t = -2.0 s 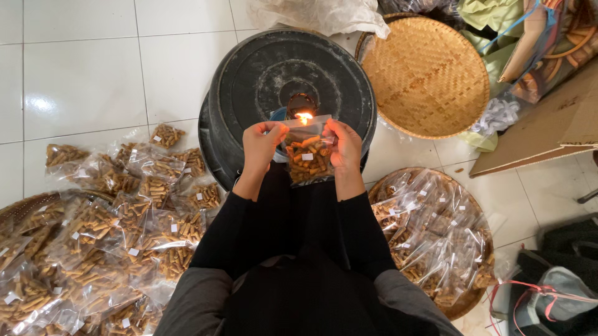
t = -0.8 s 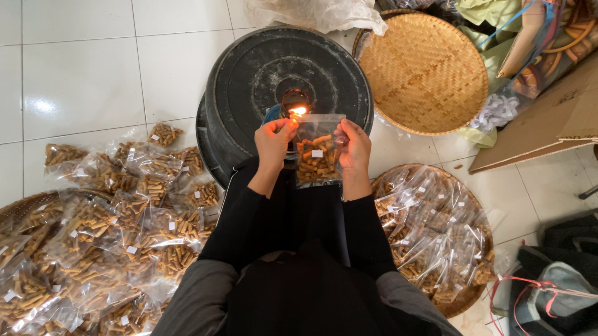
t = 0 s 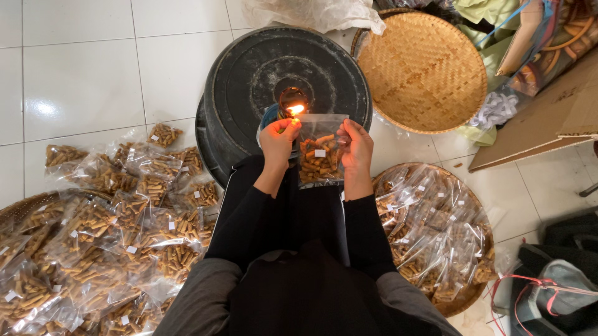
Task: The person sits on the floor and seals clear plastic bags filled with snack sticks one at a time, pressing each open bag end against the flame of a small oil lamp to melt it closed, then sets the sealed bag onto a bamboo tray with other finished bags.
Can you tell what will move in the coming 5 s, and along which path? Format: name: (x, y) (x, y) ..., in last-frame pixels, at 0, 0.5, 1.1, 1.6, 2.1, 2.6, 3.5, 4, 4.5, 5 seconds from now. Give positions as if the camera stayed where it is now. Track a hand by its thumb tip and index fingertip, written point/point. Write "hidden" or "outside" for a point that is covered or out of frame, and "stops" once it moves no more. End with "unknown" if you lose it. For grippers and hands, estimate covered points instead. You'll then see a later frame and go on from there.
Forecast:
clear bag of snack sticks: (320, 152) (314, 151) (304, 149) (293, 149) (283, 154) (286, 154) (307, 149) (313, 149) (316, 149) (306, 146)
left hand: (296, 120)/(299, 121) (287, 119)/(289, 119) (274, 121)/(274, 121) (259, 126)/(260, 125) (247, 134)/(247, 133) (251, 133)/(252, 132) (276, 124)/(278, 122) (285, 120)/(288, 119) (289, 119)/(293, 118) (275, 119)/(275, 118)
right hand: (348, 118)/(347, 119) (340, 116)/(339, 116) (328, 113)/(327, 113) (314, 113)/(314, 112) (304, 118)/(302, 114) (307, 116)/(305, 115) (331, 114)/(330, 113) (340, 114)/(339, 115) (342, 114)/(343, 114) (331, 112)/(330, 113)

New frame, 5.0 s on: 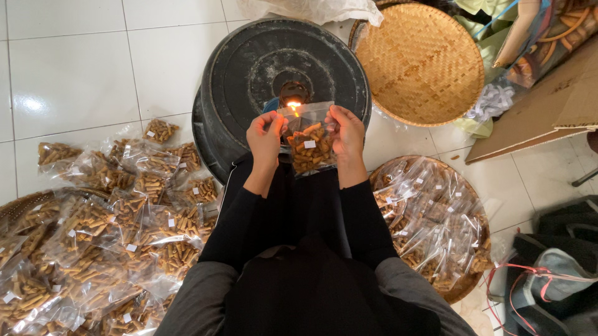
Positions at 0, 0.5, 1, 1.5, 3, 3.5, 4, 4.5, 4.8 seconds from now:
clear bag of snack sticks: (309, 142) (299, 144) (287, 146) (284, 164) (301, 195) (279, 220) (279, 232) (275, 237) (277, 237)
left hand: (278, 114)/(278, 114) (266, 117)/(266, 116) (251, 127)/(251, 125) (247, 145)/(245, 140) (281, 182)/(279, 180) (259, 203)/(259, 202) (254, 212)/(258, 211) (270, 213)/(271, 206) (267, 210)/(272, 208)
right hand: (334, 107)/(334, 107) (321, 107)/(321, 107) (308, 111)/(306, 108) (307, 132)/(306, 130) (309, 189)/(312, 163) (295, 208)/(296, 200) (313, 198)/(300, 200) (301, 203)/(292, 202) (305, 202)/(294, 202)

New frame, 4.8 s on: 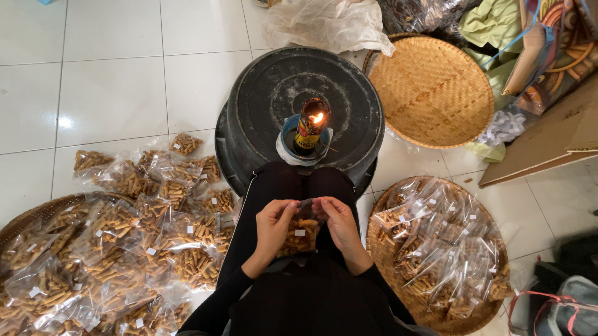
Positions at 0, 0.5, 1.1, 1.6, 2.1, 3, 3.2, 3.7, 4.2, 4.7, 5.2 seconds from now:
clear bag of snack sticks: (300, 231) (301, 231) (302, 232) (302, 233) (299, 233) (301, 233) (303, 233) (305, 233) (307, 234) (309, 234) (316, 230)
left hand: (293, 203)/(297, 202) (281, 199)/(296, 200) (300, 209)/(298, 198) (291, 204)/(296, 199) (257, 197)/(266, 182) (300, 211)/(290, 188) (289, 197)/(300, 190) (308, 208)/(301, 191) (292, 198)/(303, 193) (312, 213)/(306, 211) (314, 202)/(314, 207)
right hand: (326, 201)/(316, 201) (336, 196)/(317, 201) (331, 200)/(317, 202) (328, 203)/(317, 203) (326, 206)/(318, 206) (327, 205)/(318, 206) (327, 204)/(318, 205) (331, 205)/(321, 206) (333, 205)/(323, 207) (332, 209)/(326, 210) (346, 206)/(346, 209)

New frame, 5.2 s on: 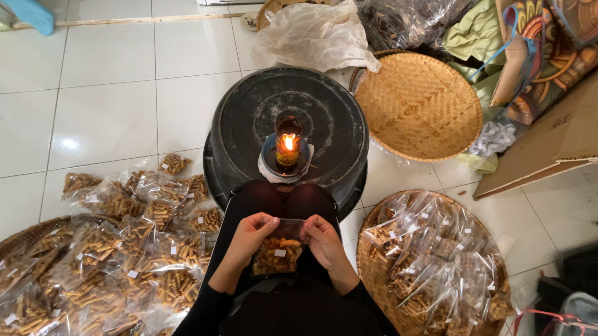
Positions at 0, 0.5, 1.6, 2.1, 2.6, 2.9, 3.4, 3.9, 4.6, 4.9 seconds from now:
clear bag of snack sticks: (278, 250) (287, 248) (317, 239) (231, 191) hidden hidden hidden hidden hidden hidden
clear bag of snack sticks: (382, 237) (382, 237) (382, 237) (382, 237) (391, 234) (389, 235) (389, 233) (395, 230) (391, 232) (376, 238)
left hand: (275, 220)/(277, 225) (280, 217)/(278, 226) (324, 214)/(324, 205) (202, 204)/(202, 199) unknown
right hand: (309, 224)/(309, 227) (319, 225)/(320, 232) (344, 217)/(341, 213) (440, 215)/(435, 216) (422, 209)/(424, 206) (414, 215)/(411, 217) (391, 220)/(397, 215) (446, 209)/(451, 209) (418, 195)/(423, 190) (408, 203)/(414, 196)

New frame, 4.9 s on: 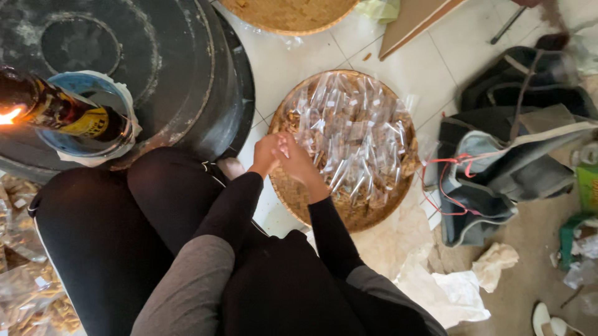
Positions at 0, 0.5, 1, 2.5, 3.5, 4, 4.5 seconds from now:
clear bag of snack sticks: (283, 152) (256, 119) (159, 251) (105, 271) (126, 273) (105, 285) (101, 287)
left hand: (291, 143)/(288, 134) (220, 123)/(230, 124) (60, 279)/(72, 269) outside outside/(9, 321) outside outside
right hand: (274, 145)/(281, 128) (270, 258)/(270, 249) (144, 268)/(90, 269) outside (82, 300)/(68, 292) (59, 302)/(51, 290) (29, 317)/(25, 312)

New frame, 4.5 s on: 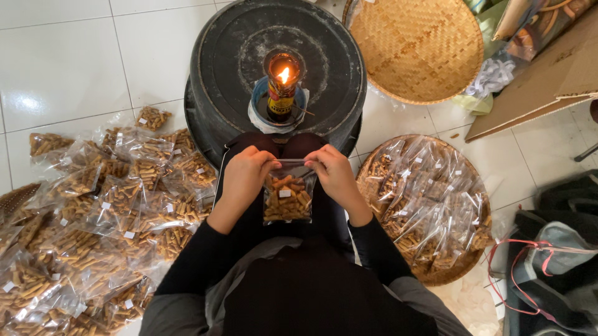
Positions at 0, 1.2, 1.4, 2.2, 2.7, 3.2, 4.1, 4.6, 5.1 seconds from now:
left hand: (278, 163)/(272, 159) (289, 154)/(287, 152) (290, 152)/(287, 154) (286, 151)/(285, 153) (288, 159)/(286, 160) (272, 160)/(269, 161) (278, 170)/(277, 172) (282, 176)/(279, 177) (262, 176)/(260, 178)
right hand: (308, 162)/(307, 159) (294, 151)/(294, 148) (294, 151)/(296, 149) (292, 152)/(294, 150) (292, 159)/(296, 159) (301, 158)/(301, 160) (338, 149)/(334, 148) (302, 167)/(300, 169) (302, 171)/(301, 175)

